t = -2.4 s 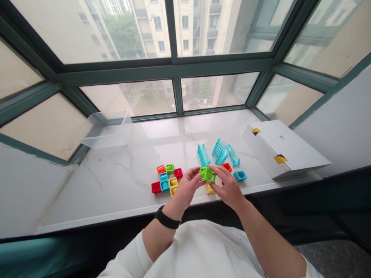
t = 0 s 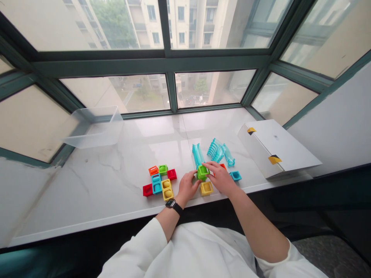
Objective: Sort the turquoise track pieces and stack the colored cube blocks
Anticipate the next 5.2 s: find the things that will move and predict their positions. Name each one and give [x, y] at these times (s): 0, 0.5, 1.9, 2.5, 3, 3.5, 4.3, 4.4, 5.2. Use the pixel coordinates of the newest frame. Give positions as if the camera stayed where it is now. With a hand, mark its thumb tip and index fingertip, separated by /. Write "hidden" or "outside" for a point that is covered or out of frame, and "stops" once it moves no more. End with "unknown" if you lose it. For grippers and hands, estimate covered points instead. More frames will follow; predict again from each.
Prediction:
red cube block: [172, 175] [172, 175] [172, 175] [174, 176] [175, 180] [180, 173] [179, 185] [180, 188] [171, 190]
green cube block: [163, 170] [163, 170] [163, 170] [166, 172] [169, 175] stops
left hand: [200, 181]/[198, 171] [199, 180]/[198, 171] [164, 178]/[165, 170] [165, 179]/[167, 175] [166, 180]/[169, 179] [166, 180]/[169, 179] [177, 191]/[176, 176] [178, 191]/[178, 180] [178, 186]/[177, 185]
right hand: [209, 174]/[201, 164] [209, 174]/[201, 163] [179, 187]/[172, 181] [176, 187]/[172, 178] [179, 183]/[177, 180] [183, 180]/[186, 174] [182, 198]/[183, 179] [182, 200]/[182, 181] [185, 195]/[181, 181]

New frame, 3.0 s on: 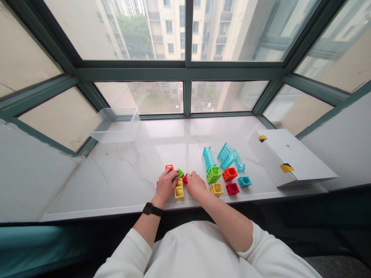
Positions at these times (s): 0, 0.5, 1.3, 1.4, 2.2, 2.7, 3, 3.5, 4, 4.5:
red cube block: [185, 178] [194, 170] [194, 180] [195, 183] [187, 184] [200, 181] [205, 175] [207, 179] [237, 173] [243, 184]
left hand: [178, 178]/[180, 177] [178, 178]/[180, 177] [192, 186]/[191, 172] [193, 186]/[193, 176] [194, 181]/[192, 181] [206, 184]/[205, 178] [197, 176]/[199, 169] [204, 176]/[205, 175] [216, 184]/[216, 177] [246, 211]/[248, 193]
right hand: [189, 181]/[187, 179] [197, 176]/[199, 172] [198, 191]/[198, 175] [198, 193]/[198, 176] [200, 190]/[198, 176] [209, 179]/[205, 177] [213, 176]/[209, 174] [210, 183]/[208, 169] [240, 179]/[240, 166] [248, 189]/[244, 176]

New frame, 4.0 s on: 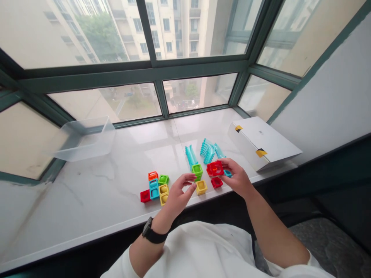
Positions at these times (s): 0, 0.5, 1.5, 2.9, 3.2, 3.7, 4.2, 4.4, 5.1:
red cube block: [215, 168] [226, 176] [219, 179] [218, 179] stops
left hand: [196, 184]/[195, 177] [227, 204]/[228, 185] [226, 203]/[221, 187] [225, 211]/[222, 191] [194, 194]/[195, 188] [155, 188]/[156, 181] [148, 190]/[147, 182] [150, 189]/[149, 182] [156, 187]/[153, 179]
right hand: [218, 174]/[217, 161] [229, 180]/[224, 169] [224, 182]/[218, 171] [222, 182]/[218, 170] [224, 177]/[221, 168] [213, 170]/[208, 167] [214, 166]/[208, 163] [201, 170]/[194, 167] [164, 204]/[163, 192]

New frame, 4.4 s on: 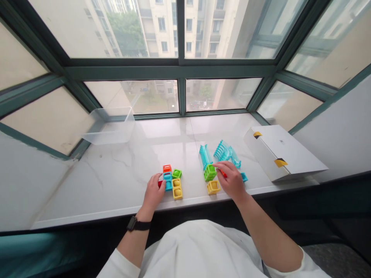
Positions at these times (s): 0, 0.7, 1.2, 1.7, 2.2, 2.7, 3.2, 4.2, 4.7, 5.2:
yellow cube block: [177, 194] [178, 191] [182, 187] [187, 183] [193, 177] [192, 179] [193, 179] [196, 178] stops
left hand: [164, 180]/[163, 174] [169, 180]/[166, 171] [170, 181]/[170, 172] [169, 180]/[171, 172] [170, 178]/[171, 170] [187, 186]/[191, 183] [185, 188]/[194, 184] [197, 188]/[204, 178] [198, 184]/[199, 172] [199, 184]/[204, 177]
right hand: [219, 169]/[212, 165] [175, 196]/[176, 185] [186, 189]/[180, 181] [189, 185]/[183, 177] [195, 178]/[193, 168] [196, 183]/[195, 169] [196, 183]/[196, 172] [199, 184]/[200, 174] stops

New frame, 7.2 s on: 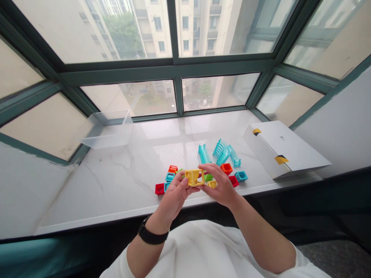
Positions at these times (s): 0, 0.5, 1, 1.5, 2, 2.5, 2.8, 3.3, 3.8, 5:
yellow cube block: [194, 178] [221, 168] [221, 183] [216, 184] stops
left hand: [188, 176]/[190, 173] [205, 193]/[203, 182] [211, 196]/[210, 181] [211, 192]/[210, 181] [211, 192]/[211, 181] [211, 191]/[210, 181] [211, 192]/[211, 181] [213, 192]/[211, 182] [212, 192]/[211, 182] [182, 181]/[182, 187]
right hand: [201, 183]/[199, 167] [224, 175]/[225, 161] [227, 188]/[222, 174] [222, 189]/[216, 176] [222, 188]/[215, 176] [221, 188]/[215, 176] [221, 188]/[215, 176] [221, 188]/[216, 177] [221, 188]/[215, 177] [221, 175]/[215, 167]

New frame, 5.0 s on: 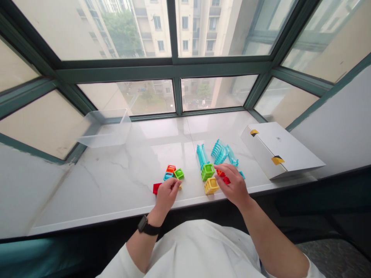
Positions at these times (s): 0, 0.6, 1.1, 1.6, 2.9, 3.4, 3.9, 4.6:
yellow cube block: [180, 187] [180, 187] [180, 187] [180, 187] [178, 186] [181, 186] [180, 182] [182, 180]
left hand: [180, 181]/[180, 186] [155, 177]/[157, 175] [172, 174]/[175, 168] [173, 176]/[175, 171] [175, 175]/[174, 172] [173, 176]/[173, 172] [171, 175]/[175, 169] [174, 183]/[180, 178]
right hand: [218, 175]/[213, 167] [180, 193]/[175, 184] [181, 194]/[178, 181] [180, 193]/[177, 181] [182, 196]/[179, 190] [185, 193]/[184, 190] [184, 189]/[183, 186] [186, 184]/[185, 180]

